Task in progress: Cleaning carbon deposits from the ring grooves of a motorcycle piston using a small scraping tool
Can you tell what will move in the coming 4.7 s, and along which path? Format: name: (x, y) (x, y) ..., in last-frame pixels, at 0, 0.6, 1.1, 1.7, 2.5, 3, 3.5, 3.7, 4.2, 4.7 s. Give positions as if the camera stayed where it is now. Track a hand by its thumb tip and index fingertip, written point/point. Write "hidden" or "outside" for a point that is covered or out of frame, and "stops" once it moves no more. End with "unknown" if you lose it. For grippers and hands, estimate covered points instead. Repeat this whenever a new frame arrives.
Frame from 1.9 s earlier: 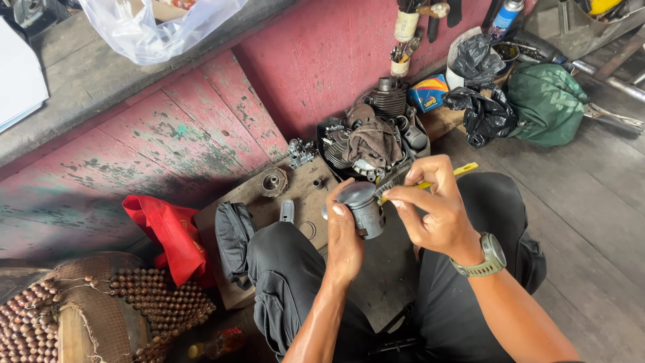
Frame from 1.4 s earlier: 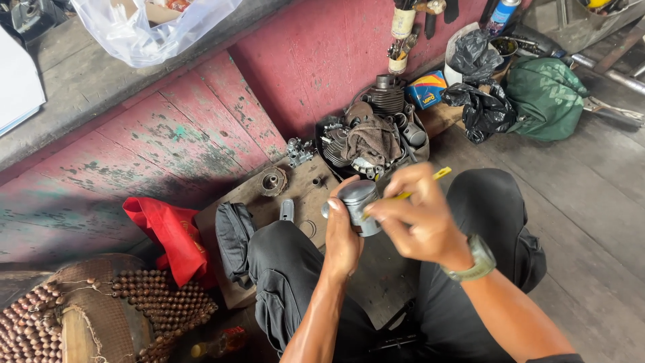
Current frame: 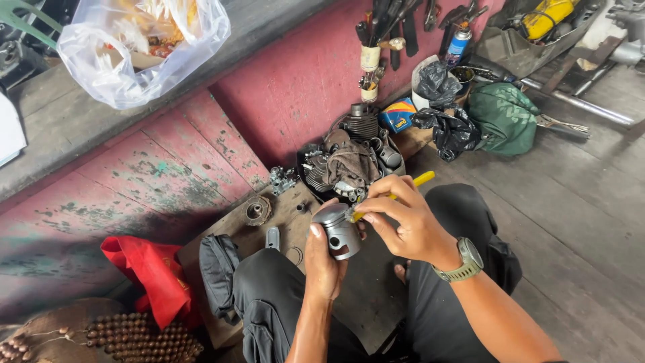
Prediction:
small yellow-handled brush: (391, 196) (375, 190) (383, 186) (390, 187) (384, 194) (386, 193) (385, 191) (380, 201) (389, 205) (389, 202)
left hand: (311, 224)/(336, 197) (312, 220)/(325, 198) (323, 215)/(335, 197) (326, 221)/(339, 199) (316, 222)/(334, 200) (311, 225)/(335, 202) stops
right hand: (368, 212)/(358, 211) (363, 209)/(350, 208) (369, 204)/(354, 207) (376, 205)/(361, 209) (363, 219)/(354, 226) (366, 212)/(356, 218) (368, 209)/(363, 217) (352, 225)/(350, 236) (361, 217)/(358, 228) (369, 212)/(359, 213)

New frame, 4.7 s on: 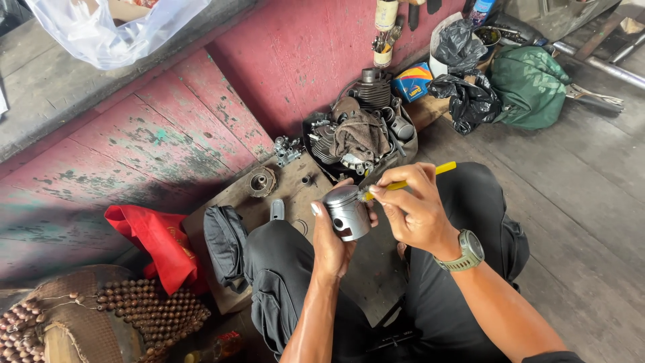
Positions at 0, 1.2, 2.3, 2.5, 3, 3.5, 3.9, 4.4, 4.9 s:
small yellow-handled brush: (406, 183) (402, 181) (397, 187) (392, 191) (399, 185) (391, 193) (400, 187) (397, 192) (405, 185)
left hand: (314, 206)/(352, 182) (350, 209)/(341, 177) (329, 200)/(338, 177) (332, 198)/(340, 178) (352, 204)/(345, 179) (373, 219)/(341, 179) (377, 224)/(345, 179) (380, 222)/(342, 181) (376, 218)/(334, 179)
right hand: (383, 193)/(372, 194) (389, 186)/(383, 180) (374, 196)/(370, 192) (370, 201)/(365, 197) (381, 189)/(379, 185) (371, 204)/(365, 201) (375, 199)/(372, 203) (370, 205)/(370, 215) (376, 196)/(378, 208)

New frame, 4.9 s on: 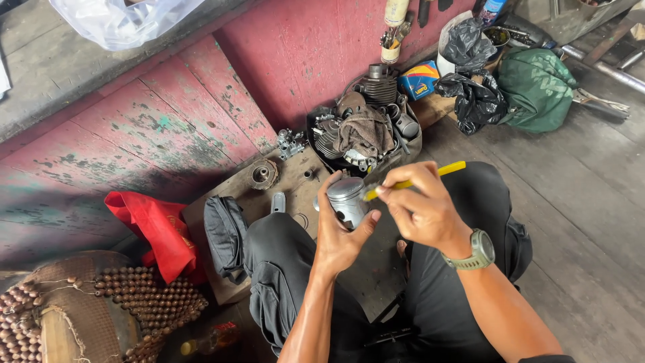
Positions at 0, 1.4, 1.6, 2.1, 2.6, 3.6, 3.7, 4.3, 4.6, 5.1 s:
silver metal piston: (350, 203) (353, 201) (357, 200) (355, 197) (354, 198) (359, 198) (362, 198) (361, 196) (359, 196) (352, 196)
left hand: (382, 214)/(341, 173) (328, 200)/(334, 172) (349, 206)/(343, 169) (372, 213)/(331, 165) (376, 213)/(340, 169) (377, 214)/(338, 167) (383, 215)/(343, 166) (386, 220)/(340, 167) (385, 223)/(338, 167) (380, 220)/(332, 168)
right hand: (383, 191)/(384, 204) (390, 186)/(385, 188) (376, 197)/(371, 201) (394, 184)/(389, 188) (386, 193)/(382, 198) (398, 186)/(391, 191) (390, 194)/(385, 200) (392, 196)/(389, 204) (392, 195)/(386, 203) (397, 188)/(392, 198)

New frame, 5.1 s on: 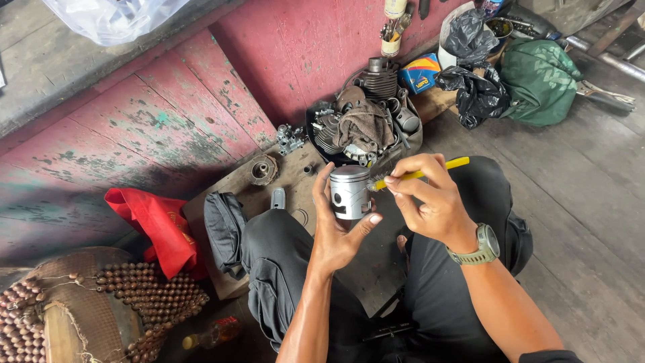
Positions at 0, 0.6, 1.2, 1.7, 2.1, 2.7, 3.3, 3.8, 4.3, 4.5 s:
small yellow-handled brush: (418, 173) (411, 182) (409, 184) (410, 184) (406, 187) (405, 187) (411, 184) (402, 171) (396, 172) (395, 173)
left hand: (378, 216)/(329, 163) (378, 213)/(331, 166) (383, 214)/(334, 168) (382, 213)/(333, 168) (382, 214)/(334, 169) (386, 213)/(338, 169) (381, 211)/(335, 170) (360, 200)/(342, 173) (323, 194)/(335, 170) (322, 194)/(332, 171)
right hand: (394, 183)/(389, 193) (381, 193)/(381, 207) (376, 197)/(375, 208) (377, 193)/(378, 206) (371, 198)/(372, 208) (372, 197)/(369, 207) (376, 191)/(376, 203) (405, 172)/(404, 173) (398, 174)/(396, 171) (396, 175)/(394, 171)

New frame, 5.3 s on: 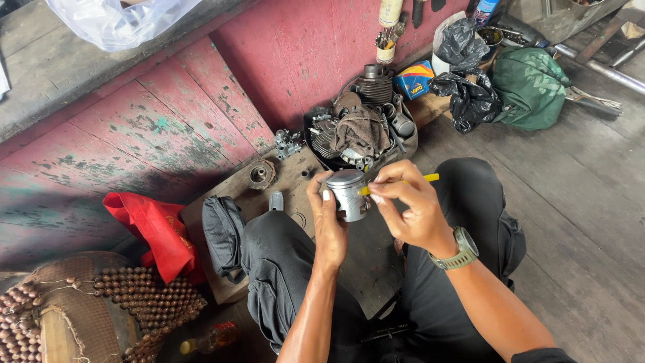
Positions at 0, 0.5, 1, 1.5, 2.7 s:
right hand: (374, 192)/(370, 191) (383, 182)/(380, 187) (368, 197)/(367, 209) (381, 184)/(378, 191) (378, 193)/(371, 201)

